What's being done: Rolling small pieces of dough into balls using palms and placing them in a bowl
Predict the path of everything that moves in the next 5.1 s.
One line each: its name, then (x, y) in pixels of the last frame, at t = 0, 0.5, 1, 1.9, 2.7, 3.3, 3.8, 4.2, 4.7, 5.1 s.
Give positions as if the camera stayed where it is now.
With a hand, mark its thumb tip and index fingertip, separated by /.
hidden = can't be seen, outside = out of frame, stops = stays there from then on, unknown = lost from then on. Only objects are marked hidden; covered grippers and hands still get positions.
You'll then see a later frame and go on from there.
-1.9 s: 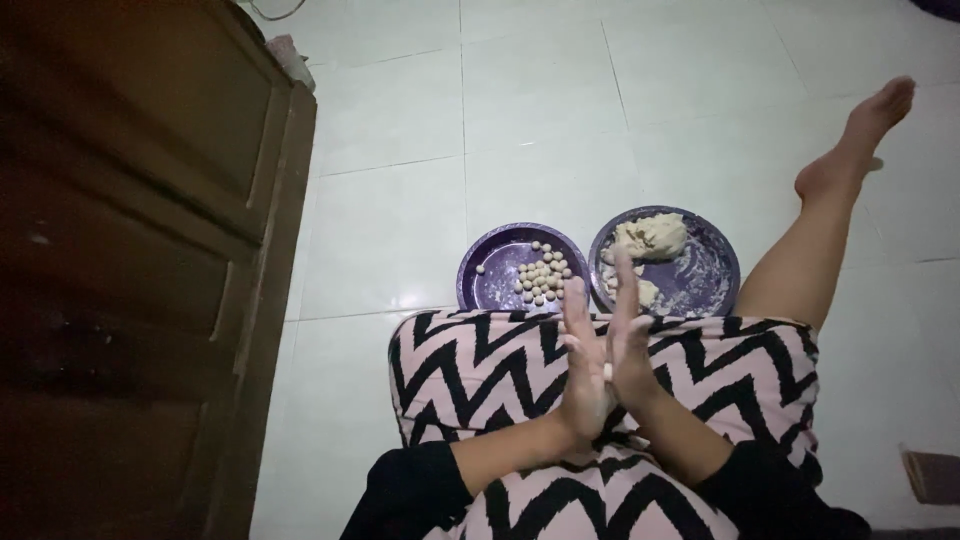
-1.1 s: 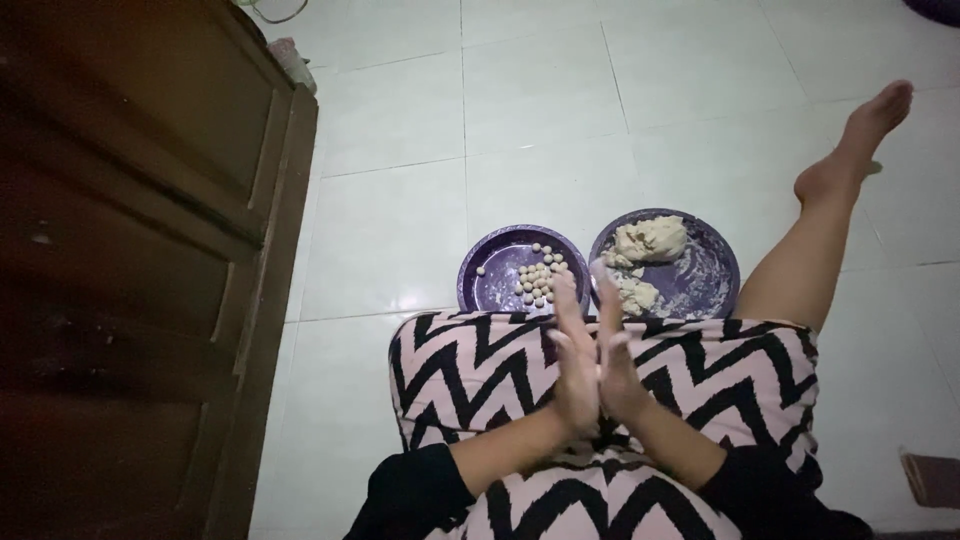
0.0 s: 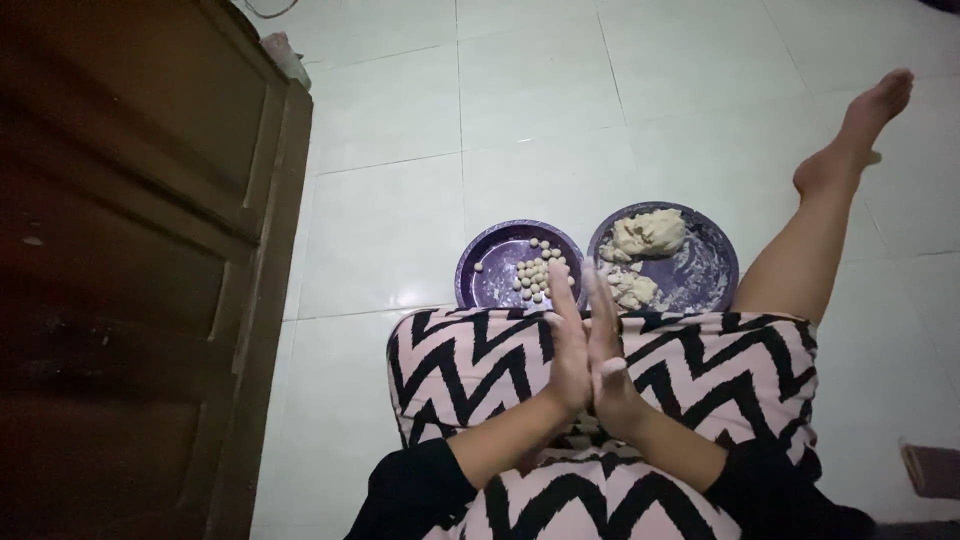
left hand: (553, 315)/(555, 266) (544, 318)/(545, 263) (606, 324)/(564, 273) (545, 327)/(545, 269) (551, 314)/(551, 257) (573, 314)/(559, 271) (537, 288)/(559, 253) (569, 310)/(570, 269) (568, 305)/(580, 257) (548, 302)/(572, 251)
right hand: (610, 355)/(592, 267) (615, 343)/(588, 267) (637, 320)/(606, 245) (621, 339)/(589, 255) (612, 347)/(581, 257) (639, 324)/(613, 244) (624, 353)/(598, 264) (647, 353)/(620, 245) (659, 304)/(635, 223) (640, 313)/(613, 228)

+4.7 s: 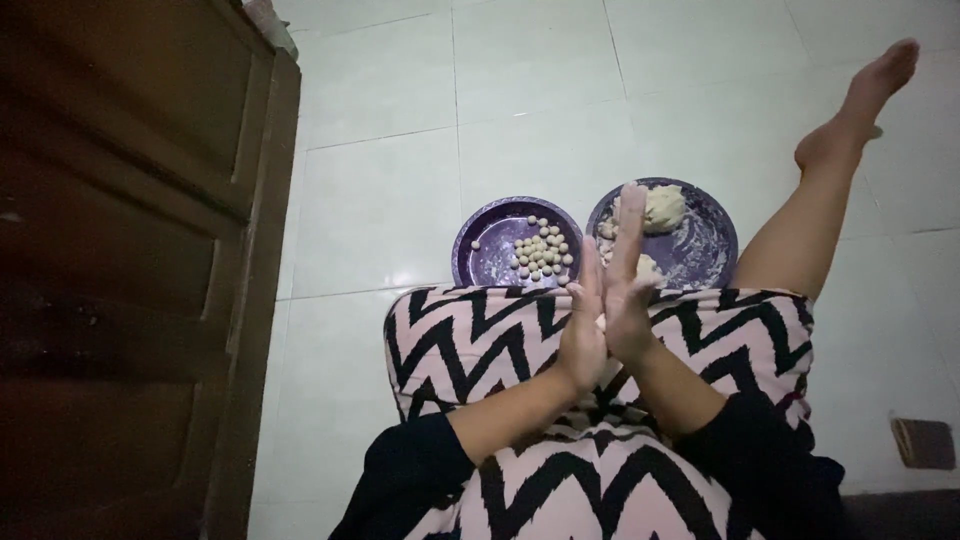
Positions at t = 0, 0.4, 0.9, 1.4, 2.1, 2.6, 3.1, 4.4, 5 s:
small dough ball: (602, 321) (596, 315) (600, 315) (604, 317) (593, 330) (611, 335) (587, 337) (587, 335) (603, 333)
left hand: (569, 282)/(581, 234) (548, 279)/(573, 227) (542, 270)/(575, 212) (546, 281)/(579, 214) (544, 308)/(556, 224) (562, 320)/(575, 245) (550, 312)/(567, 237) (541, 304)/(551, 227) (561, 313)/(572, 239)
right hand: (662, 281)/(638, 198) (643, 290)/(615, 202) (644, 292)/(624, 216) (647, 290)/(625, 208) (651, 288)/(623, 206) (657, 298)/(631, 208) (622, 320)/(594, 232) (637, 304)/(610, 225) (646, 283)/(618, 210)

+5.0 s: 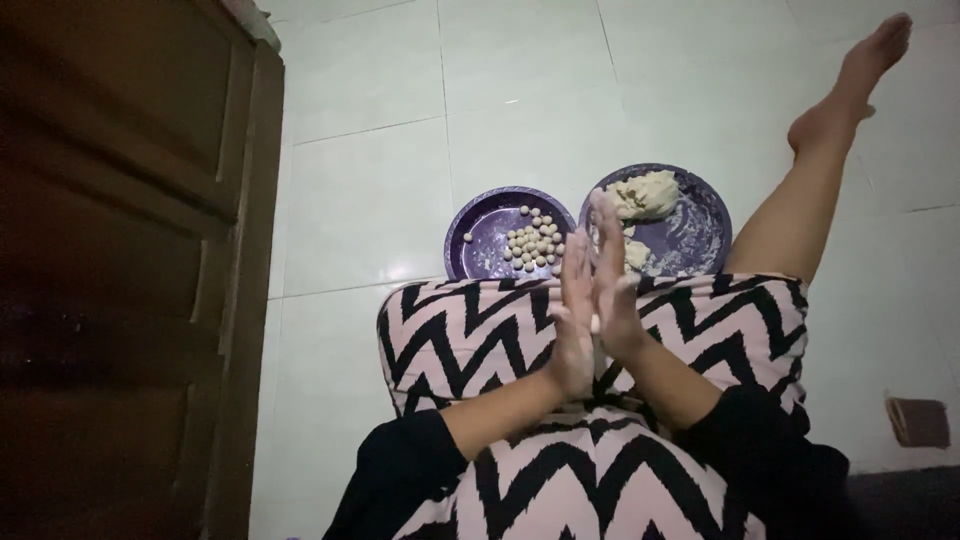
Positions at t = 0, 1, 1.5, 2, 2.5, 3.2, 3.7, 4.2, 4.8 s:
small piece of dough: hidden hidden hidden hidden (610, 234) (613, 247) (610, 246) (608, 255) (618, 254)
left hand: (551, 304)/(562, 227) (543, 253)/(544, 207) (528, 216)/(521, 201) (592, 241)/(590, 224) (604, 233)/(606, 223) (618, 244)/(609, 234) (612, 252)/(609, 235) (624, 260)/(615, 238) (612, 250)/(616, 248)
right hand: (637, 270)/(608, 196) (565, 272)/(554, 222) (518, 226)/(513, 195) (617, 237)/(616, 220) (611, 233)/(609, 221) (610, 256)/(617, 234) (620, 256)/(619, 241) (621, 261)/(617, 250) (622, 256)/(626, 249)

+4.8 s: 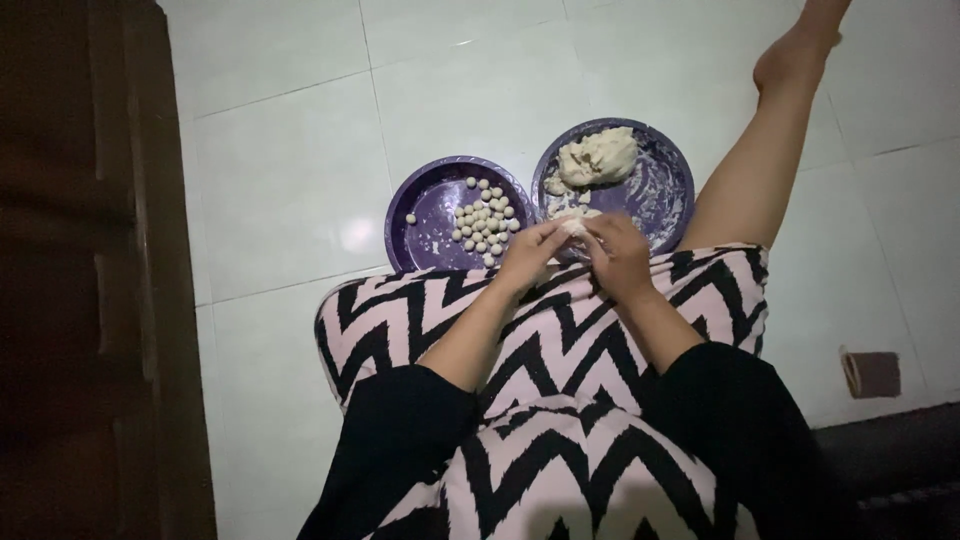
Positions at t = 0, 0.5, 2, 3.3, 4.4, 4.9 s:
small piece of dough: (573, 228) (573, 229) (571, 227) (573, 232) (613, 214) (527, 289)
left hand: (566, 225)/(571, 221) (563, 229)/(563, 223) (577, 224)/(570, 212) (582, 229)/(578, 220) (578, 236)/(575, 230) (525, 240)/(528, 207)
right hand: (577, 230)/(580, 222) (575, 236)/(575, 226) (568, 237)/(575, 219) (577, 239)/(577, 224) (616, 217)/(614, 209) (532, 273)/(543, 248)

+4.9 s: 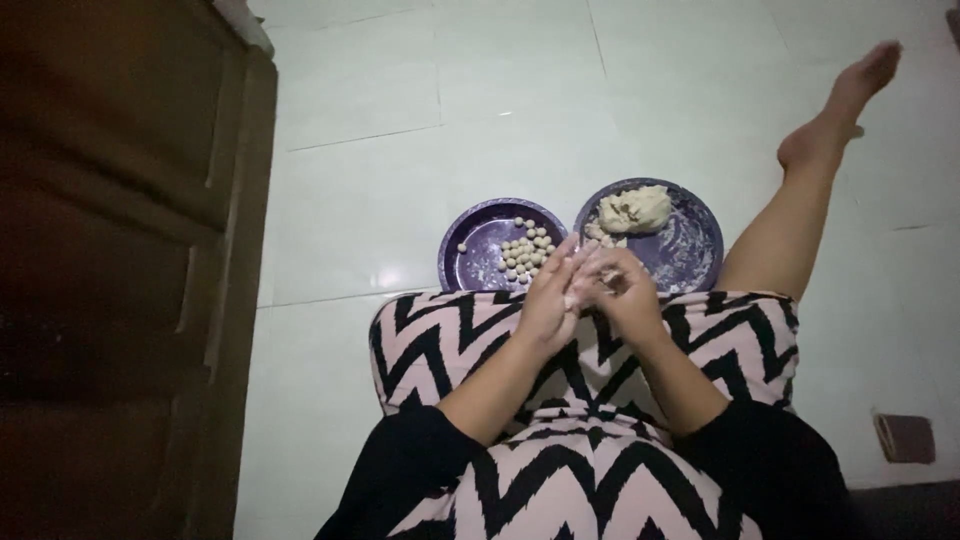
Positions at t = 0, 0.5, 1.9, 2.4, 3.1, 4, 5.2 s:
small piece of dough: (570, 301) hidden hidden (565, 338) (566, 329) (575, 324) (581, 338)
left hand: (572, 257)/(575, 231) (582, 285)/(569, 247) unknown
right hand: (577, 286)/(587, 265) (577, 279)/(571, 239) (585, 312)/(563, 236) (593, 314)/(554, 239) (593, 307)/(559, 230) (601, 281)/(570, 211) (611, 283)/(583, 216)

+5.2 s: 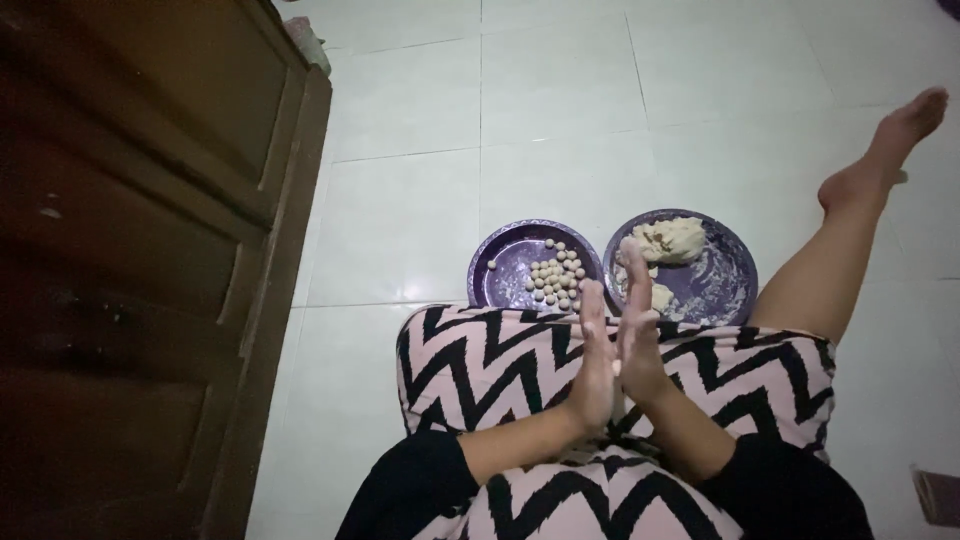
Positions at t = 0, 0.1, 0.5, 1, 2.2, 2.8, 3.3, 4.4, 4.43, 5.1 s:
small piece of dough: (617, 366) (615, 365) (607, 359) (598, 351) hidden hidden hidden hidden hidden hidden
right hand: (651, 313)/(625, 246) (639, 333)/(607, 256) (627, 347)/(597, 268) (620, 342)/(597, 268) (608, 339)/(583, 267) (636, 316)/(616, 250) (627, 336)/(597, 261) (623, 345)/(590, 269) (619, 345)/(590, 269) unknown

